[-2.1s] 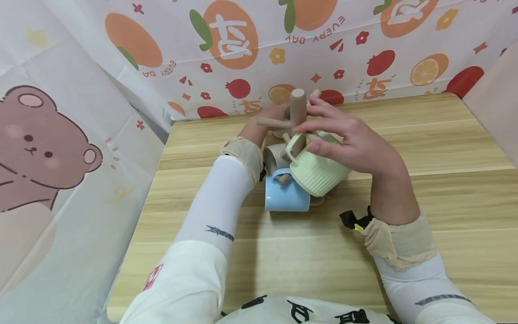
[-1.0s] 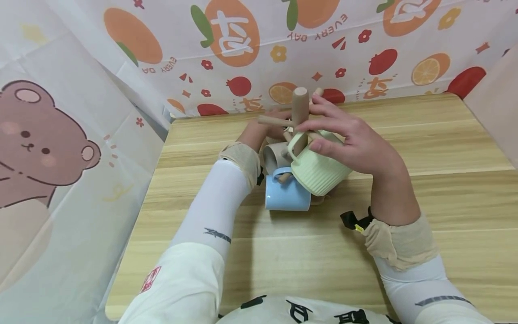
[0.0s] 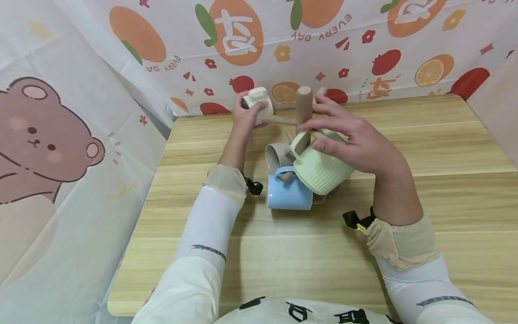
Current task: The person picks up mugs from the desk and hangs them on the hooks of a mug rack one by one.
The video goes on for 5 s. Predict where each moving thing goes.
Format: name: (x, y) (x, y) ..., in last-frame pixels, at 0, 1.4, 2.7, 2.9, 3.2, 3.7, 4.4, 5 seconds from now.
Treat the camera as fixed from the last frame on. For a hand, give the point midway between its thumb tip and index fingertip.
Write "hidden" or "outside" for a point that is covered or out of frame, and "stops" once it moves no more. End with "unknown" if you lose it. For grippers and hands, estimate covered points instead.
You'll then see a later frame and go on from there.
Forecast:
white ribbed mug with brown base: (258, 105) (221, 137) (286, 154) (296, 153) (303, 153) (292, 157) (275, 164) (218, 117)
left hand: (246, 97) (198, 128) (273, 140) (272, 142) (270, 147) (263, 143) (258, 152) (206, 109)
right hand: (295, 137) (300, 137) (281, 159) (290, 155) (300, 152) (299, 152) (279, 165) (295, 123)

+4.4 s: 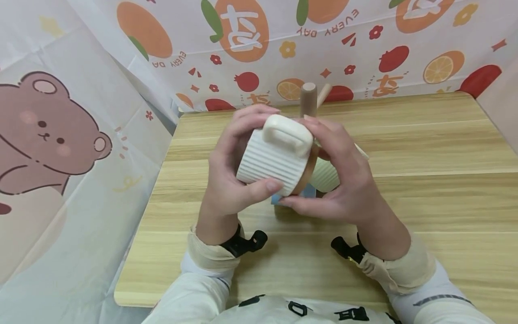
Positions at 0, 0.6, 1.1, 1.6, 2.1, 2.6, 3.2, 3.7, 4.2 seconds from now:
white ribbed mug with brown base: (278, 159) (221, 114) (246, 121) (251, 125) (265, 130) (282, 138) stops
left hand: (261, 147) (211, 104) (237, 115) (243, 121) (256, 127) (275, 130) (278, 135) (275, 133) (280, 134)
right hand: (282, 161) (299, 119) (300, 120) (298, 122) stops

